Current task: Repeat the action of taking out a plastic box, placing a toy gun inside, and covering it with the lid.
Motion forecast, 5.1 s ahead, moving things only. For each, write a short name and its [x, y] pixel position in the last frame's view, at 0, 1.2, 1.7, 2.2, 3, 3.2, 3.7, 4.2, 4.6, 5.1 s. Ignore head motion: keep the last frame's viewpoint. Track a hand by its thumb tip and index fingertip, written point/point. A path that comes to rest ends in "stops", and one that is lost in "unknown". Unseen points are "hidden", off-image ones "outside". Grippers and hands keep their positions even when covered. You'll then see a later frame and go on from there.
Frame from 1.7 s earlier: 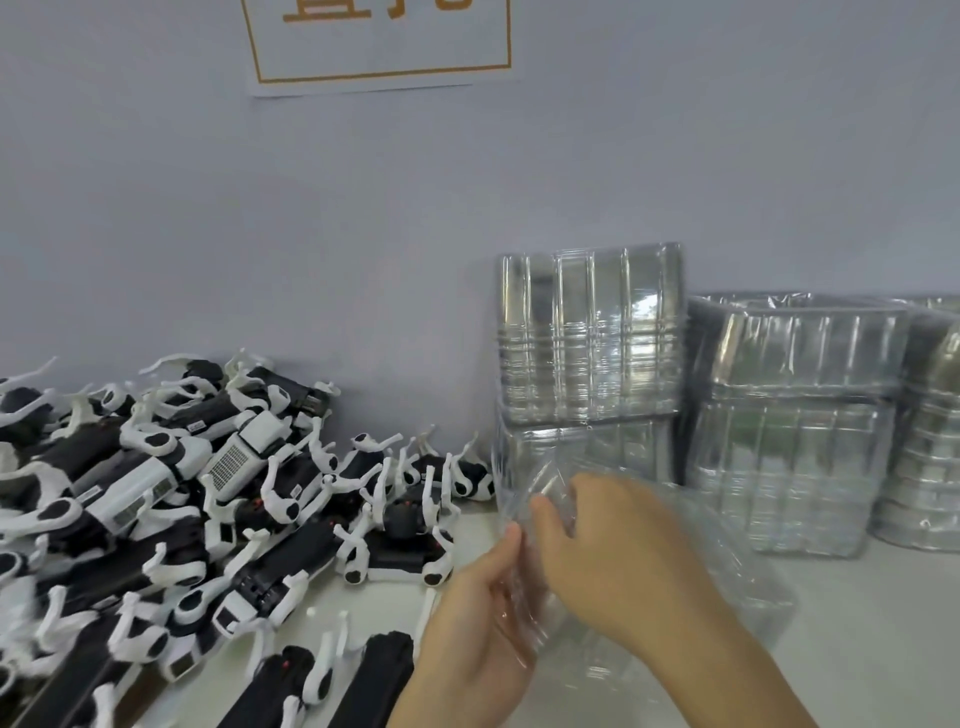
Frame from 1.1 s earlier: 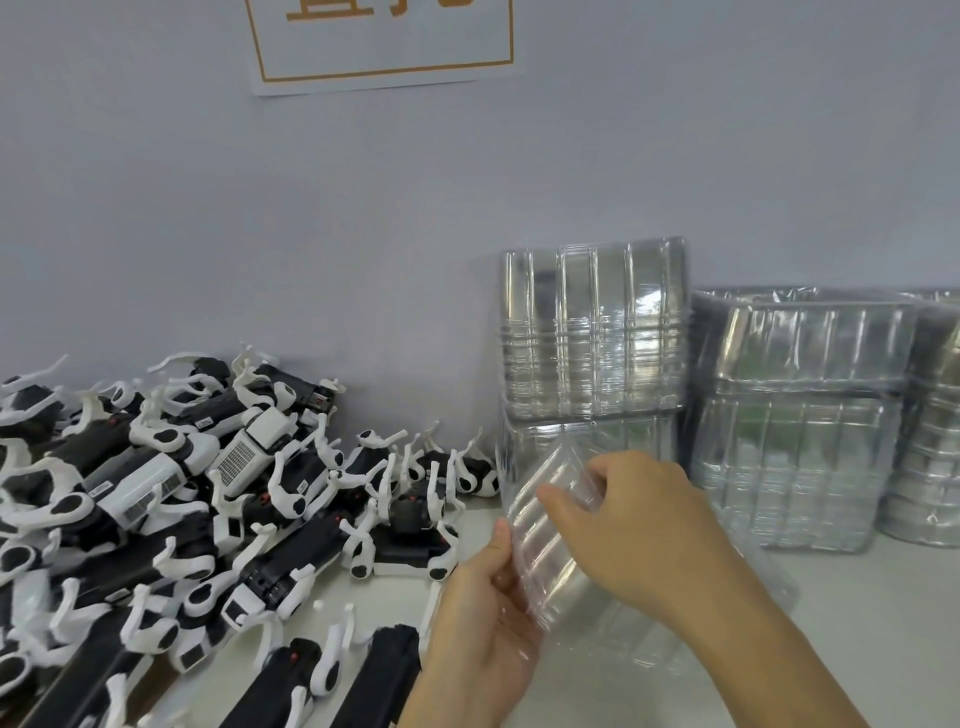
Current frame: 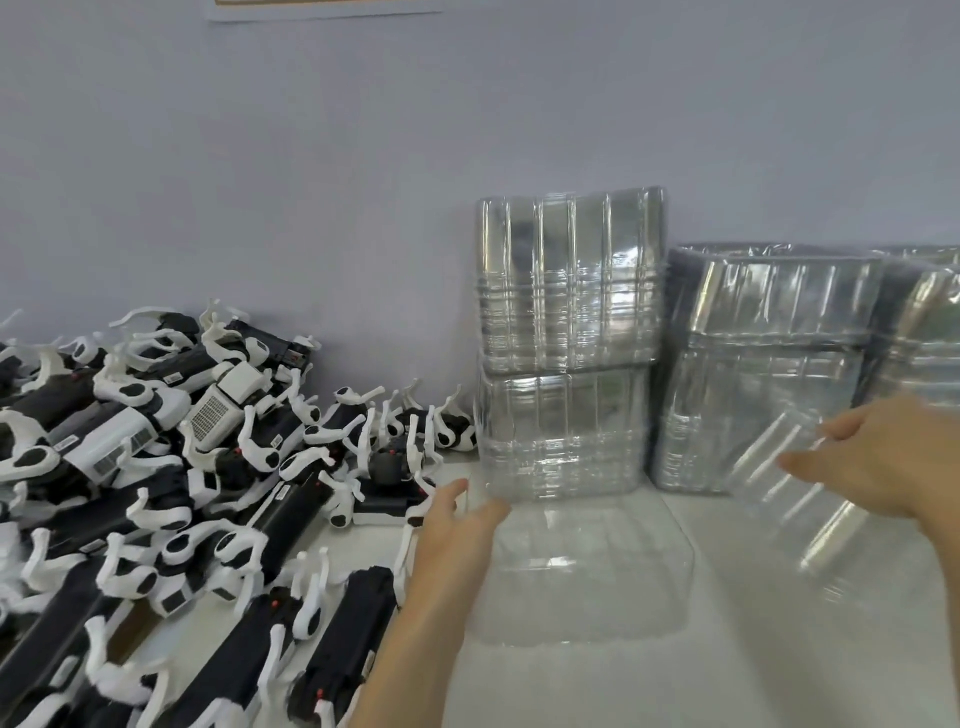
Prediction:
clear molded plastic tray: [578, 563] [543, 449] [561, 413] [589, 407] [583, 504] [592, 535] [579, 558] [584, 566] stops
nested clear plastic trays: [847, 518] [835, 547] stops
black and white toy: [348, 638] [348, 638] [348, 638] [348, 638] [348, 638] [348, 638] [348, 638] [368, 597] [383, 568] [454, 411]
left hand: [499, 490]/[466, 464] [497, 452]/[475, 421] [498, 448]/[446, 424] [529, 458]/[494, 395] [498, 453]/[484, 441] [506, 470]/[490, 462] [487, 458]/[476, 453] [387, 531]/[391, 527] [396, 459]/[425, 460] [370, 373]/[389, 361]
right hand: [772, 465]/[814, 449] [575, 427]/[573, 414] [619, 387]/[642, 354] [646, 383]/[742, 286] [670, 427]/[630, 394] [670, 457]/[631, 432] [653, 469]/[628, 449] [650, 426]/[631, 407] [611, 409]/[588, 395] [424, 453]/[435, 396]

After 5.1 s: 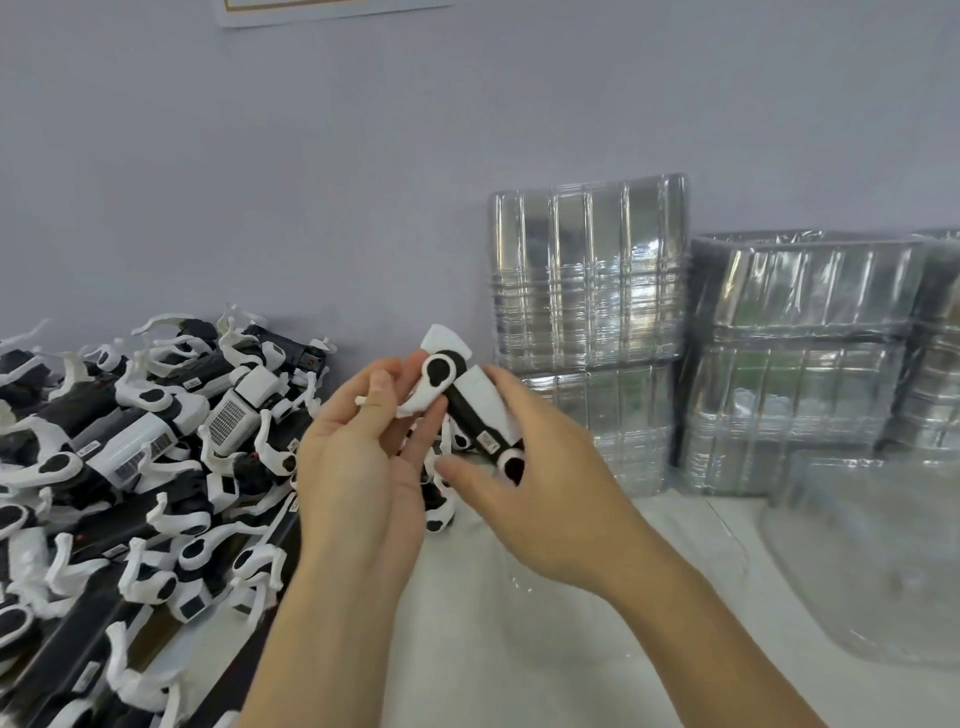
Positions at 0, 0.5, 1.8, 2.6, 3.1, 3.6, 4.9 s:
clear molded plastic tray: [612, 573] [612, 573] [563, 590] [566, 577] [570, 569] [571, 572] [562, 573]
black and white toy: [468, 408] [571, 391] [562, 454] [542, 509] [547, 510] [549, 507] [541, 528]
left hand: [383, 373]/[402, 360] [492, 386]/[482, 318] [478, 518]/[480, 478] [472, 508]/[503, 476] [491, 482]/[504, 481] [497, 481]/[506, 484] [503, 527]/[502, 478]
right hand: [439, 454]/[450, 395] [562, 439]/[551, 377] [549, 481]/[543, 448] [537, 537]/[506, 484] [545, 543]/[517, 493] [544, 540]/[516, 497] [542, 549]/[512, 502]

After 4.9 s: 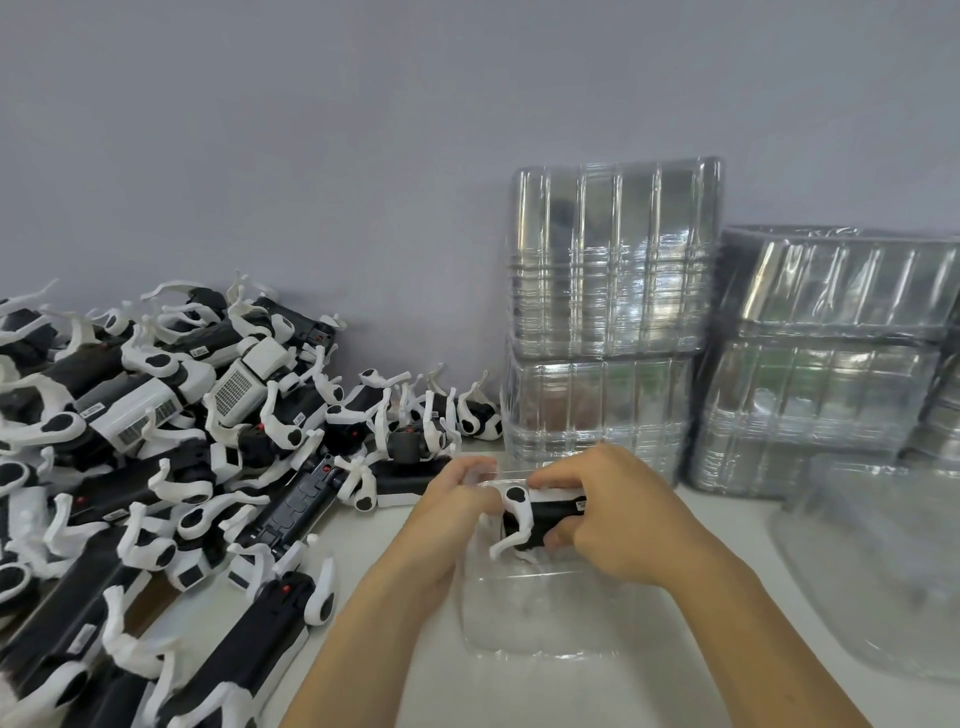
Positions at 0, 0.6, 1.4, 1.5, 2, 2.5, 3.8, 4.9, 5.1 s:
black and white toy: [552, 516] [562, 518] [561, 526] [560, 527] [569, 525] [569, 519] [571, 522] [560, 525] [571, 521]
left hand: [510, 515]/[510, 465] [532, 559]/[535, 495] [534, 501]/[522, 506] [532, 501]/[520, 507] [527, 503]/[517, 513] [527, 505]/[517, 514] [538, 498]/[534, 501] [499, 465]/[509, 454] [499, 468]/[509, 456]
right hand: [548, 540]/[519, 489] [548, 541]/[512, 483] [547, 543]/[521, 474] [548, 543]/[520, 476] [602, 511]/[627, 512] [607, 495]/[626, 499] [605, 503]/[612, 489] [501, 517]/[498, 485] [542, 477]/[536, 465]

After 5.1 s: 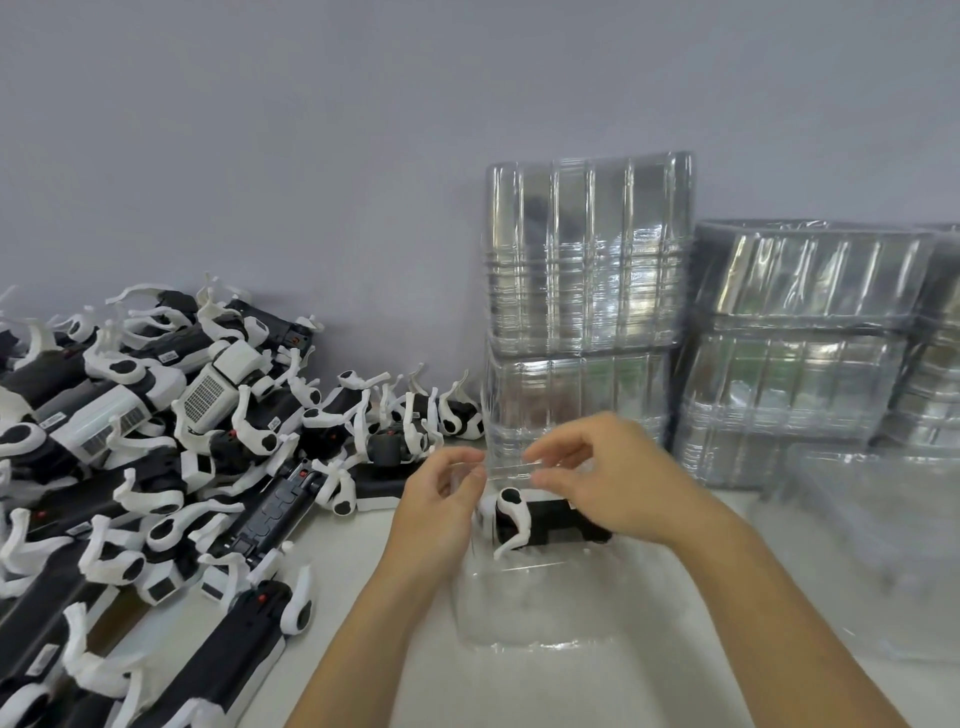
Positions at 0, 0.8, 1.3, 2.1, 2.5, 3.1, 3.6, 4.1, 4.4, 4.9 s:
clear molded plastic tray: [567, 555] [570, 557] [568, 555] [569, 554] [569, 555] [574, 554] [577, 551] [584, 538] [595, 432] [593, 343]
black and white toy: [552, 518] [557, 516] [547, 522] [557, 517] [557, 517] [566, 513] [565, 516] [572, 508] [591, 424] [567, 321]
left hand: [479, 467]/[490, 455] [515, 487]/[490, 456] [492, 467]/[494, 458] [490, 466]/[494, 455] [493, 473]/[495, 459] [611, 499]/[580, 475] [621, 596]/[575, 506] [629, 579]/[587, 484] [647, 519]/[609, 399] [626, 431]/[571, 305]
right hand: [522, 475]/[516, 463] [594, 497]/[590, 483] [494, 487]/[500, 473] [565, 452]/[556, 441] [571, 489]/[602, 437] [581, 442]/[602, 438] [582, 439]/[601, 437] [601, 409]/[601, 426] [665, 315]/[646, 316] [618, 298]/[660, 208]

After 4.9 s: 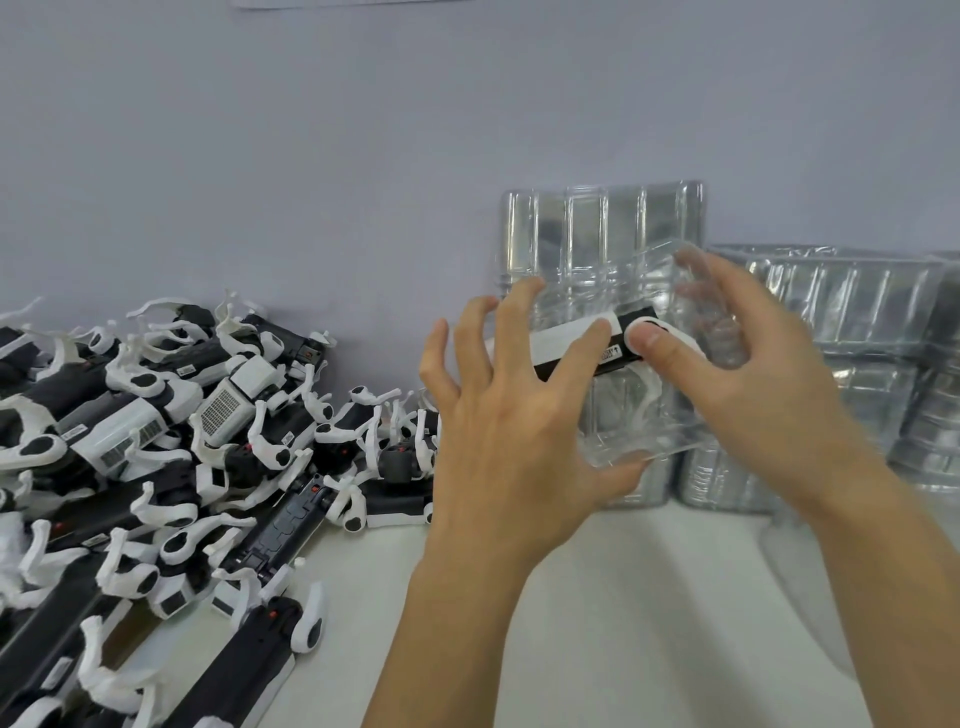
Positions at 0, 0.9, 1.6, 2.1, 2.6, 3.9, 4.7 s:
clear molded plastic tray: [607, 368] [572, 341] [412, 364] [427, 370] [436, 371] [525, 414] [511, 385]
black and white toy: [582, 345] [530, 345] [435, 348] [448, 357] [457, 358] [545, 390] [531, 371]
left hand: [640, 455]/[586, 330] [609, 408]/[529, 320] [357, 378]/[443, 371] [372, 376]/[467, 375] [382, 378]/[473, 379] [488, 385]/[535, 401] [455, 365]/[520, 383]
right hand: [633, 325]/[674, 238] [735, 274]/[721, 215] [502, 406]/[492, 379] [508, 407]/[499, 384] [512, 409]/[503, 388] [558, 345]/[561, 322] [556, 378]/[563, 316]

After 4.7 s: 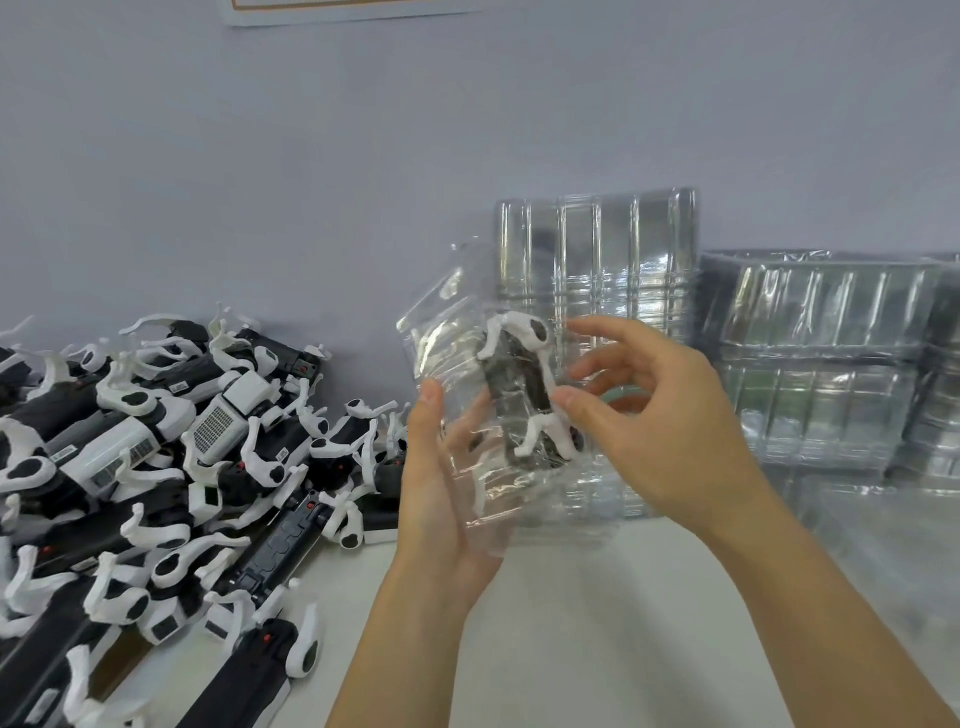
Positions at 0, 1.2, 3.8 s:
clear molded plastic tray: [502, 402] [619, 542] outside
nested clear plastic trays: [879, 585] [879, 585] outside
black and white toy: [523, 387] [598, 518] outside
left hand: [449, 378]/[517, 395] [649, 588]/[596, 482] [791, 559]/[834, 569]
right hand: [553, 389]/[558, 327] [737, 398]/[730, 393] [839, 314]/[943, 372]

